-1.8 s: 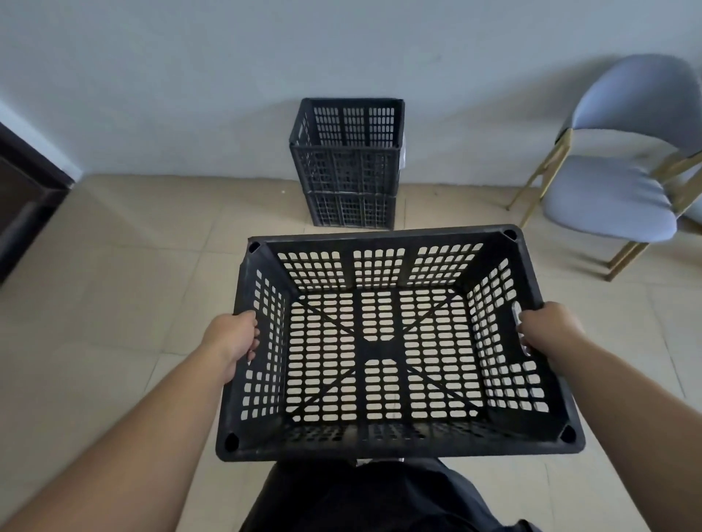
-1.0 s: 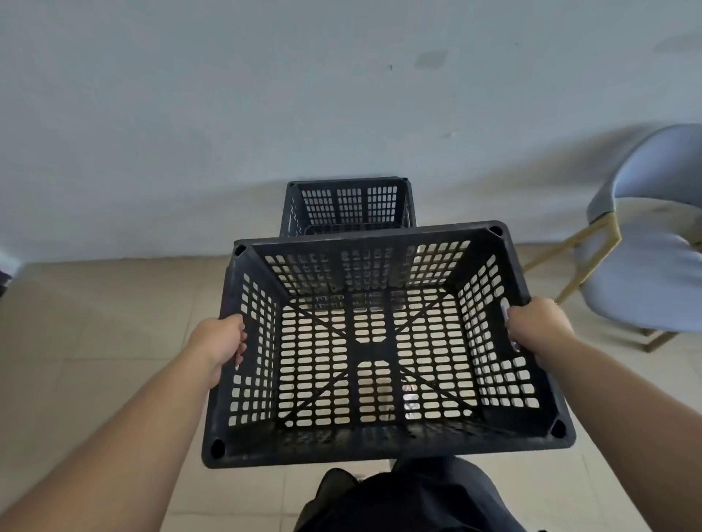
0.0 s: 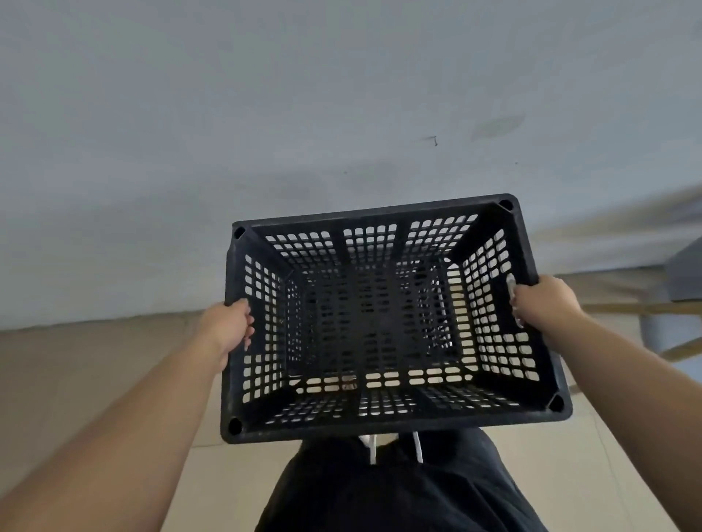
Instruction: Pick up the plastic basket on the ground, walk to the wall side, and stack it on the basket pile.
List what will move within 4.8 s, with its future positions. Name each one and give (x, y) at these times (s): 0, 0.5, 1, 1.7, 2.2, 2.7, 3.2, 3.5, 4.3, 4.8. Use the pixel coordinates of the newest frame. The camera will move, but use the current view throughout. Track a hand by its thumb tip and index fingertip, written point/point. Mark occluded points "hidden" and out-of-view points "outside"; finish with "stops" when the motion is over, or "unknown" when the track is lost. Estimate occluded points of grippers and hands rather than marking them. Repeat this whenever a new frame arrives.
black plastic basket: (382, 320) (371, 284) (371, 284) (368, 283) (364, 278) (369, 282) (369, 279) (368, 278) (362, 284) (362, 284)
left hand: (244, 302)/(252, 314) (256, 265)/(259, 278) (253, 266)/(262, 279) (252, 265)/(252, 276) (250, 255)/(253, 272) (251, 266)/(256, 280) (254, 264)/(259, 280) (252, 263)/(257, 279) (332, 287)/(324, 262) (404, 350)/(410, 315)
right hand: (513, 288)/(515, 301) (478, 250)/(479, 259) (479, 250)/(483, 259) (466, 249)/(481, 261) (472, 248)/(486, 253) (477, 245)/(488, 249) (477, 244)/(489, 248) (476, 245)/(489, 247) (504, 295)/(523, 276) (524, 467)/(558, 451)

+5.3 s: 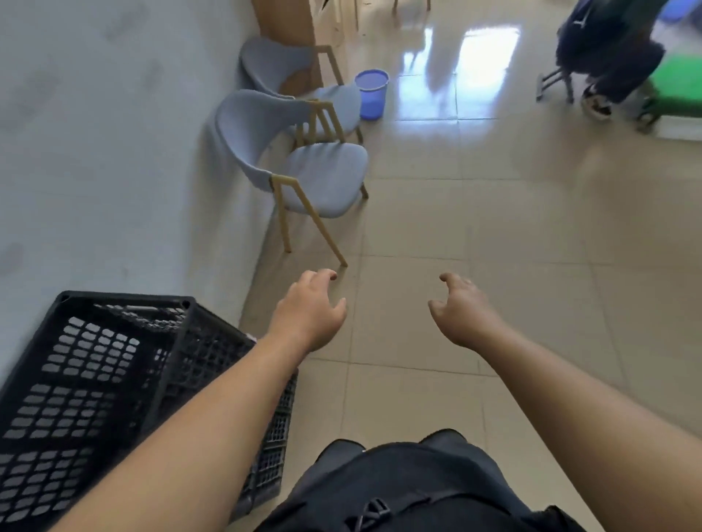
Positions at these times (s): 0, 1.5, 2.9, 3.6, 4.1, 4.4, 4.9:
left hand: (343, 297)/(332, 273) outside outside outside outside outside outside
right hand: (435, 298)/(444, 275) outside outside outside outside outside outside

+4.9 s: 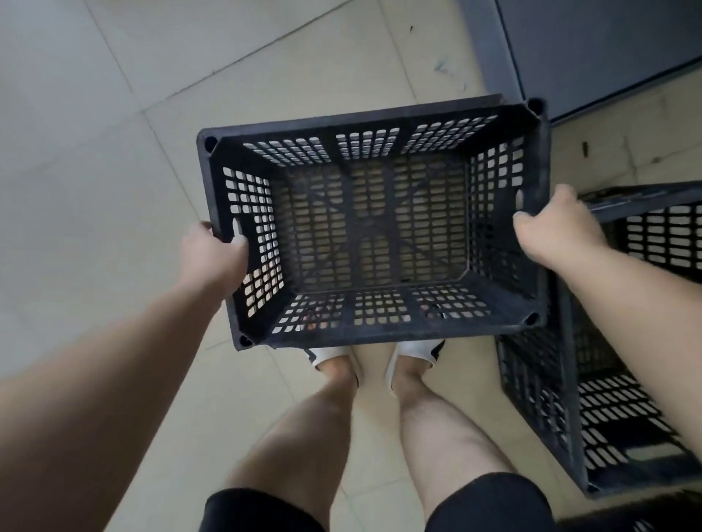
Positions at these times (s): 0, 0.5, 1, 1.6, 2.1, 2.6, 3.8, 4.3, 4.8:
black plastic basket: (375, 225) (371, 228) (349, 287) outside hidden hidden outside outside outside
left hand: (239, 234)/(225, 228) (210, 220)/(221, 244) outside unknown
right hand: (521, 213)/(554, 202) (535, 207)/(550, 198) outside unknown

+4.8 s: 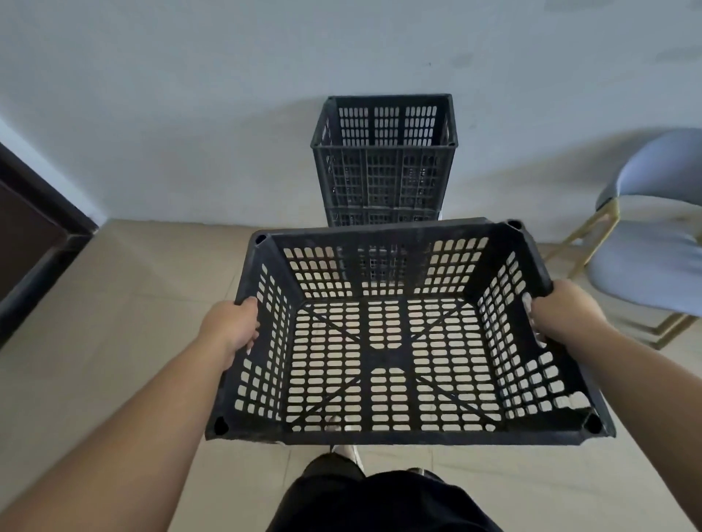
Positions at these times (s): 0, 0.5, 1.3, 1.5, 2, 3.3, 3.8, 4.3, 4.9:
black plastic basket: (395, 335) (360, 172) (383, 35) (379, 32) (380, 23) (380, 29) (380, 29) stops
left hand: (250, 298)/(259, 322) (257, 149)/(258, 164) (295, 19)/(297, 30) (302, 15)/(304, 29) (310, 12)/(314, 26) (311, 11)/(315, 31) (311, 13)/(315, 35) stops
right hand: (536, 305)/(534, 309) (482, 163)/(480, 166) (485, 14)/(479, 23) (473, 19)/(472, 27) (464, 14)/(460, 15) (464, 24)/(460, 28) (462, 27)/(460, 31) (464, 27)/(464, 32) (465, 32)/(465, 34)

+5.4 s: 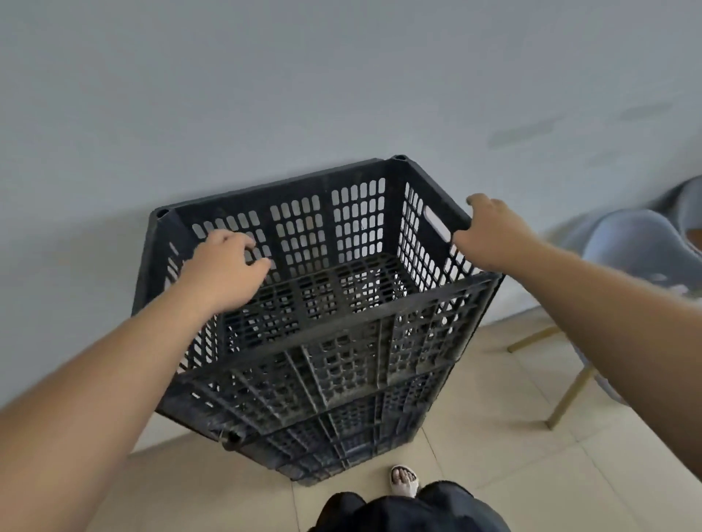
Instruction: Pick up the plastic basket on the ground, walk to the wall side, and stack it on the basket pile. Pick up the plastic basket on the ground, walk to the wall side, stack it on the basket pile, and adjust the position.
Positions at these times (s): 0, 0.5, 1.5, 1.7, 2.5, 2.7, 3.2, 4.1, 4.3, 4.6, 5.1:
left hand: (269, 257)/(252, 239) (537, 361)/(522, 317) unknown
right hand: (461, 235)/(468, 205) (661, 439)/(674, 393) unknown

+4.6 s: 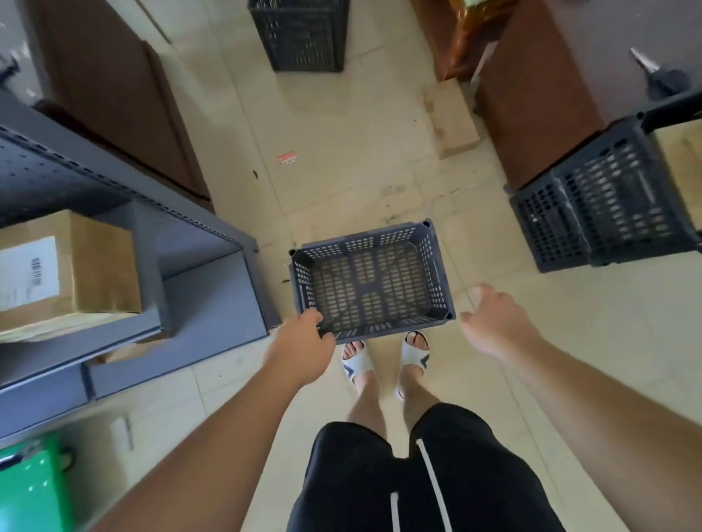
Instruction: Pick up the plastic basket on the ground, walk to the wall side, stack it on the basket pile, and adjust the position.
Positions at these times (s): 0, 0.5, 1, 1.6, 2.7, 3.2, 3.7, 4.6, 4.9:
black plastic basket: (371, 283) (371, 283) (368, 284) (381, 295) (539, 394) outside outside outside outside
left hand: (327, 330)/(319, 314) (323, 308)/(319, 304) (301, 291)/(299, 291) (300, 294)/(304, 297) (489, 255)/(487, 264) outside outside unknown
right hand: (468, 312)/(478, 293) (436, 287)/(443, 280) (429, 273)/(439, 269) (466, 271)/(464, 276) outside outside outside unknown

